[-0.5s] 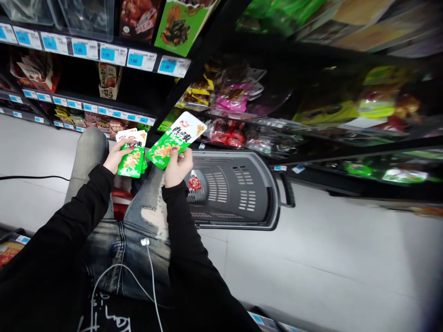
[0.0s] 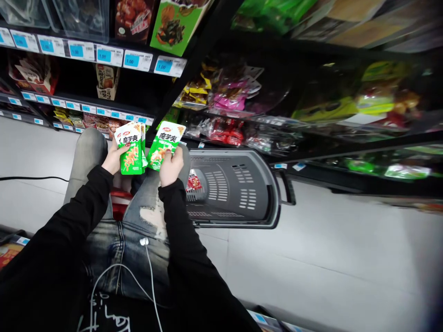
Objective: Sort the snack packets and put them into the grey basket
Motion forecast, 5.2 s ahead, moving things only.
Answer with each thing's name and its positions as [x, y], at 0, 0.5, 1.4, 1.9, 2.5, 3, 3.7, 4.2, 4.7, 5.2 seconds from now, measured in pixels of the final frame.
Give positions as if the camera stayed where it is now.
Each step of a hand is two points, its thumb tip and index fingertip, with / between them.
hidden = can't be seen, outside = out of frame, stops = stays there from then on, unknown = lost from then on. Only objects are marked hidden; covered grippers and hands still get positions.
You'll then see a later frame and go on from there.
green and white snack packet: hidden hidden [144, 143] [164, 138] [144, 151] [160, 146] [149, 147] [162, 139] [166, 142] [155, 148]
left hand: [131, 147]/[125, 132] [136, 149]/[131, 140] [141, 153]/[134, 138] [136, 150]/[128, 134] [136, 152]/[132, 136] [134, 151]/[130, 137] [136, 150]/[126, 135] [130, 143]/[121, 131] [130, 145]/[122, 128] [133, 147]/[125, 130]
right hand: [168, 150]/[166, 150] [142, 154]/[142, 154] [140, 154]/[148, 147] [161, 152]/[162, 143] [142, 154]/[150, 146] [159, 148]/[167, 148] [159, 148]/[160, 146] [175, 146]/[177, 148] [180, 147]/[185, 149] [160, 148]/[165, 149]

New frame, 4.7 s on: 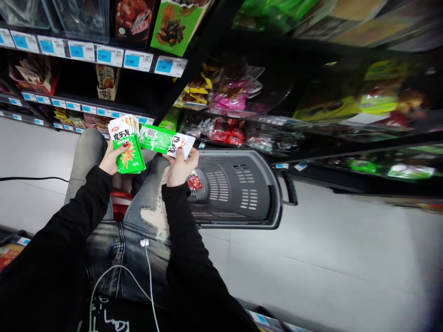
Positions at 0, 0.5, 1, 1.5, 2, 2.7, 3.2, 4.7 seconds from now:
stack of green and white snack packets: [127, 145] [128, 146] [130, 149] [135, 151] [130, 149] [136, 154] [134, 151] [139, 157]
green and white snack packet: [166, 142] [155, 148] [148, 147] [153, 150] [157, 153] hidden hidden hidden
green and white snack packet: hidden hidden hidden hidden [193, 142] [167, 158] [163, 157] [166, 163]
left hand: [130, 145]/[122, 129] [133, 148]/[125, 131] [137, 150]/[130, 136] [136, 149]/[131, 135] [135, 147]/[128, 133] [141, 154]/[137, 137] [139, 150]/[133, 134] [144, 164]/[138, 139]
right hand: [180, 147]/[186, 149] [160, 149]/[165, 149] [138, 141]/[150, 141] [142, 148]/[145, 147] [207, 142]/[204, 141] [165, 143]/[161, 147] [163, 149]/[170, 139] [214, 131]/[207, 126]

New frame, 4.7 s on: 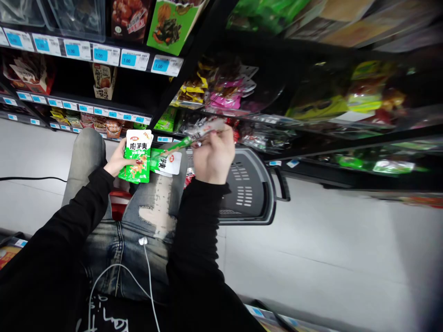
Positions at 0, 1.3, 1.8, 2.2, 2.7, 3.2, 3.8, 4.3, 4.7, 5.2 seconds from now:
stack of green and white snack packets: [136, 156] [134, 151] [129, 145] [130, 147] [126, 144] [137, 154] [134, 157] [137, 154] stops
green and white snack packet: [190, 139] [168, 153] [159, 148] [164, 146] [166, 143] [160, 156] [165, 165] [165, 165] [165, 165] hidden
green and white snack packet: hidden hidden hidden hidden hidden hidden [157, 147] [208, 137] [187, 153] [163, 158]
left hand: [142, 163]/[135, 139] [140, 160]/[129, 135] [136, 154]/[122, 128] [137, 152]/[123, 124] [127, 149]/[128, 145] [140, 160]/[139, 155] [141, 155]/[141, 154] [140, 156]/[139, 151] [139, 159]/[140, 153] [139, 160]/[141, 154]
right hand: [210, 130]/[203, 125] [184, 147]/[180, 142] [160, 146]/[165, 142] [167, 145]/[174, 143] [171, 144]/[179, 142] [159, 143]/[169, 136] [172, 131]/[174, 133] [225, 140]/[229, 137] [223, 145]/[218, 148] [171, 156]/[164, 148]

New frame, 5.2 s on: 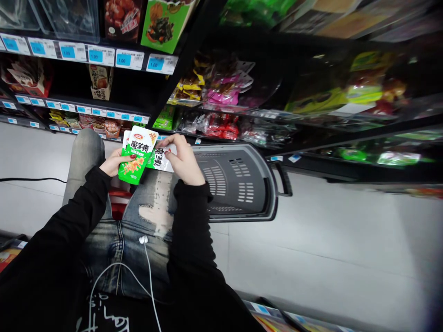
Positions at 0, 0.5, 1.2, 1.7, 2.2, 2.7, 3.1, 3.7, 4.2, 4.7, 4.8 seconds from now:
stack of green and white snack packets: [137, 155] [137, 156] [133, 158] [133, 158] [134, 159] [135, 161] [138, 161] [148, 163] [150, 159] [149, 163] [149, 165]
green and white snack packet: hidden hidden [180, 147] [176, 156] [159, 156] [166, 162] [162, 163] hidden hidden hidden hidden
left hand: [137, 159]/[138, 153] [139, 160]/[140, 154] [138, 154]/[137, 151] [137, 154]/[137, 153] [138, 156]/[139, 154] [141, 160]/[141, 157] [142, 161]/[142, 158] [136, 148]/[144, 155] [138, 166]/[143, 153] [139, 171]/[142, 159] [139, 172]/[143, 160]
right hand: [168, 155]/[161, 147] [158, 145]/[162, 142] [204, 133]/[207, 134] [208, 151]/[201, 152] [169, 151]/[166, 143] [172, 156]/[164, 149] [163, 154]/[159, 146] [180, 137]/[180, 137] [173, 155]/[173, 157] [152, 167]/[151, 149] [150, 170]/[147, 153]

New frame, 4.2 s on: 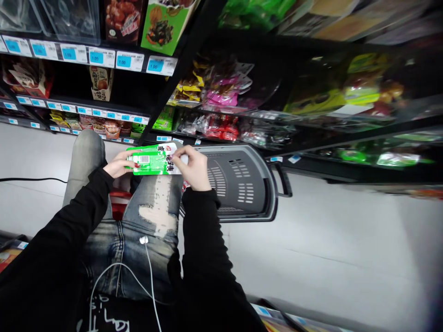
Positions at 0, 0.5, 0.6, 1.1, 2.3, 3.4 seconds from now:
stack of green and white snack packets: [150, 160] [150, 164] [150, 165] [150, 158] [129, 155] [126, 151]
left hand: [138, 167]/[143, 154] [139, 171]/[143, 160] [139, 172]/[143, 160] [135, 155]/[133, 138] [131, 157]/[135, 150] [134, 154]/[131, 145]
right hand: [173, 156]/[173, 157] [153, 167]/[152, 150] [150, 170]/[147, 154] [144, 154]/[141, 147] [134, 145]/[134, 148] [137, 151]/[146, 141]

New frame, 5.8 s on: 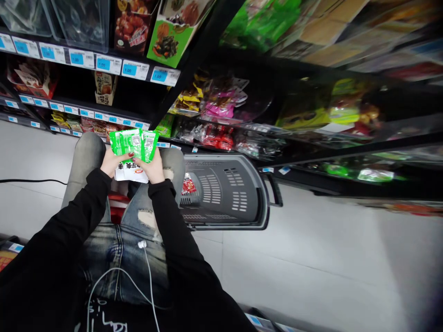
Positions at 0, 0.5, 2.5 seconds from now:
stack of green and white snack packets: [126, 153] [124, 150] [155, 155]
green and white snack packet: [147, 148] [166, 146] hidden
right hand: [132, 158]/[144, 146] [155, 149]/[169, 140] [146, 167]/[150, 151]

